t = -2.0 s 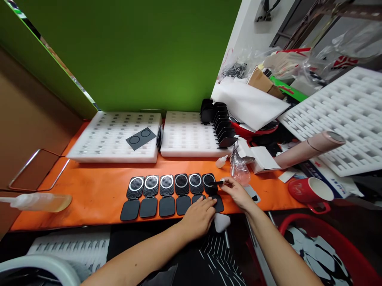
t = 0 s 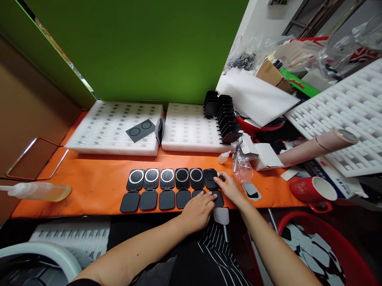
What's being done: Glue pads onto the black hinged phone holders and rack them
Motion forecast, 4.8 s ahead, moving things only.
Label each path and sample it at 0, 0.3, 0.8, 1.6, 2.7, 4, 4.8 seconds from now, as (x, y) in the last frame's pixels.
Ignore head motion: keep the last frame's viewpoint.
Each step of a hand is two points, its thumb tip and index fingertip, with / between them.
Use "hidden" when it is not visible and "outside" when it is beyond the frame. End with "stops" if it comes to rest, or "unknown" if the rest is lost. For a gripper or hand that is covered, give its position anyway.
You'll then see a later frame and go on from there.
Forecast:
black pad with embossed ring: hidden hidden hidden hidden (212, 184) (188, 174) (188, 178)
white pad backing sheet: (221, 215) (221, 215) (221, 215) (186, 195) (198, 206) (209, 208) (208, 207)
left hand: (211, 210)/(216, 206) (211, 210)/(216, 206) (211, 210)/(216, 206) (196, 205)/(195, 204) (193, 215)/(199, 207) (199, 212)/(206, 209) (200, 212)/(205, 207)
right hand: (214, 177)/(216, 178) (214, 177)/(216, 178) (212, 176)/(215, 178) (197, 207)/(193, 211) (209, 188)/(212, 190) (201, 180)/(203, 182) (197, 178)/(201, 181)

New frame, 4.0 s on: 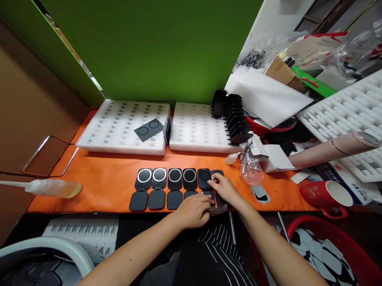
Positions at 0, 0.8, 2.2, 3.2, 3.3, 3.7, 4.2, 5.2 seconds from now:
black hinged phone holder: (219, 189) (219, 189) (227, 196) (206, 207) stops
black pad with embossed ring: (218, 175) hidden (223, 179) (201, 189) stops
white pad backing sheet: (218, 210) (216, 209) (218, 209) (205, 193) (204, 191) (198, 184) stops
left hand: (208, 214)/(214, 211) (208, 213)/(213, 209) (208, 213)/(211, 212) (205, 199)/(209, 193) (205, 199)/(209, 190) (198, 198)/(205, 185) (203, 200)/(208, 194) (196, 197)/(204, 186)
right hand: (209, 181)/(211, 182) (205, 178)/(208, 181) (221, 177)/(222, 173) (208, 186)/(209, 179) (208, 188)/(209, 179) (210, 192)/(210, 182) (210, 194)/(210, 186) (206, 199)/(207, 182)

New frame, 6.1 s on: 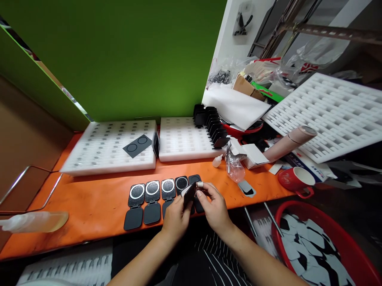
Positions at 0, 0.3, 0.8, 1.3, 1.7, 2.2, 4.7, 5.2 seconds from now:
black hinged phone holder: (190, 200) (192, 203) (192, 204) (195, 210) (198, 223) (198, 222) (204, 218) (196, 200)
black pad with embossed ring: (190, 195) (192, 197) (192, 198) (194, 204) (196, 206) (197, 205) (202, 205) (191, 190)
white pad backing sheet: hidden hidden hidden hidden (211, 227) (212, 226) (217, 221) hidden
left hand: (190, 202)/(195, 193) (194, 205)/(198, 198) (193, 208)/(198, 200) (197, 216)/(200, 214) (200, 224)/(202, 218) (201, 222)/(202, 217) (206, 217)/(204, 212) (201, 202)/(198, 195)
right hand: (199, 192)/(196, 185) (202, 192)/(197, 186) (202, 194)/(196, 188) (203, 196)/(200, 195) (204, 193)/(201, 191) (204, 194)/(202, 190) (250, 198)/(248, 199) (208, 194)/(202, 185)

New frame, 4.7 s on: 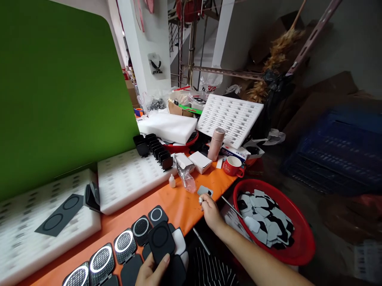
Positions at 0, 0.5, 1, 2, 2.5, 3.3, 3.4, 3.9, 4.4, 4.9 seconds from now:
black hinged phone holder: (167, 254) (147, 242) (140, 249) (139, 251) (141, 252) (146, 252) (146, 252) (143, 250) (144, 255) (146, 255)
black pad with embossed ring: (161, 240) (141, 234) (136, 241) (137, 244) (140, 245) (142, 241) (143, 241) (137, 234) (139, 238) (142, 238)
white pad backing sheet: (180, 247) hidden hidden hidden hidden (160, 241) (160, 240) (161, 244) (162, 249) (163, 250)
left hand: (165, 252)/(168, 245) (154, 241)/(154, 232) (148, 244)/(147, 232) (144, 250)/(143, 230) (148, 251)/(149, 233) (151, 251)/(151, 233) (151, 250)/(151, 232) (150, 243)/(149, 232) (148, 247)/(148, 228) (151, 249)/(150, 229)
right hand: (202, 203)/(201, 205) (158, 227)/(151, 221) (146, 237)/(138, 225) (148, 236)/(140, 231) (146, 237)/(146, 232) (146, 225)/(149, 228) (146, 225)/(149, 226) (145, 240)/(146, 242) (145, 225)/(148, 225) (143, 225)/(150, 223)

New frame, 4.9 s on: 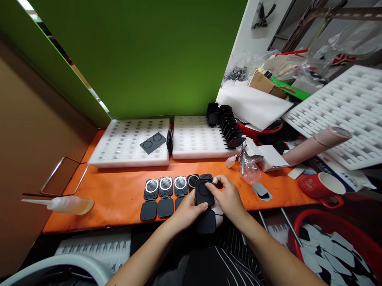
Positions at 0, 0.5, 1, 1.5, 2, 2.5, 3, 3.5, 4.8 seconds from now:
black hinged phone holder: (205, 207) (205, 208) (204, 209) (214, 231) (227, 189) stops
black pad with embossed ring: (204, 192) (204, 193) (204, 194) (211, 215) (223, 180) stops
white pad backing sheet: (218, 213) (217, 214) (218, 216) (212, 235) (211, 231) (221, 216) (248, 198) (274, 156) (270, 153)
left hand: (209, 205)/(208, 189) (208, 206)/(208, 188) (209, 207)/(209, 192) (208, 199)/(209, 217) (206, 218)/(211, 211) (211, 213)/(210, 196) (194, 211)/(195, 203) (193, 208)/(195, 199) (176, 187)/(180, 179)
right hand: (208, 183)/(213, 186) (209, 183)/(213, 187) (206, 182)/(205, 185) (211, 202)/(212, 210) (223, 171)/(225, 176) (226, 214)/(216, 212) (256, 194)/(248, 190) (276, 157)/(275, 156) (273, 152)/(278, 151)

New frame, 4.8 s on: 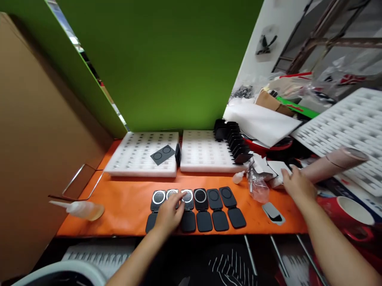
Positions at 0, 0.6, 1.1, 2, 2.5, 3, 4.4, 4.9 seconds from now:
sheet of two black ring pads: (162, 154) (162, 154) (193, 211) (201, 203) (204, 205) (203, 224) (214, 234) (214, 234)
left hand: (183, 200)/(187, 192) (164, 159)/(157, 152) (189, 203)/(189, 193) (199, 198)/(201, 203) (198, 204)/(203, 203) (202, 218)/(206, 218) (208, 230)/(212, 231) (207, 229)/(211, 230)
right hand: (283, 170)/(288, 169) (248, 193)/(247, 189) (205, 193)/(199, 179) (217, 207)/(208, 192) (216, 202)/(209, 192) (204, 215)/(199, 218) (206, 200)/(209, 202) (206, 201)/(208, 203)

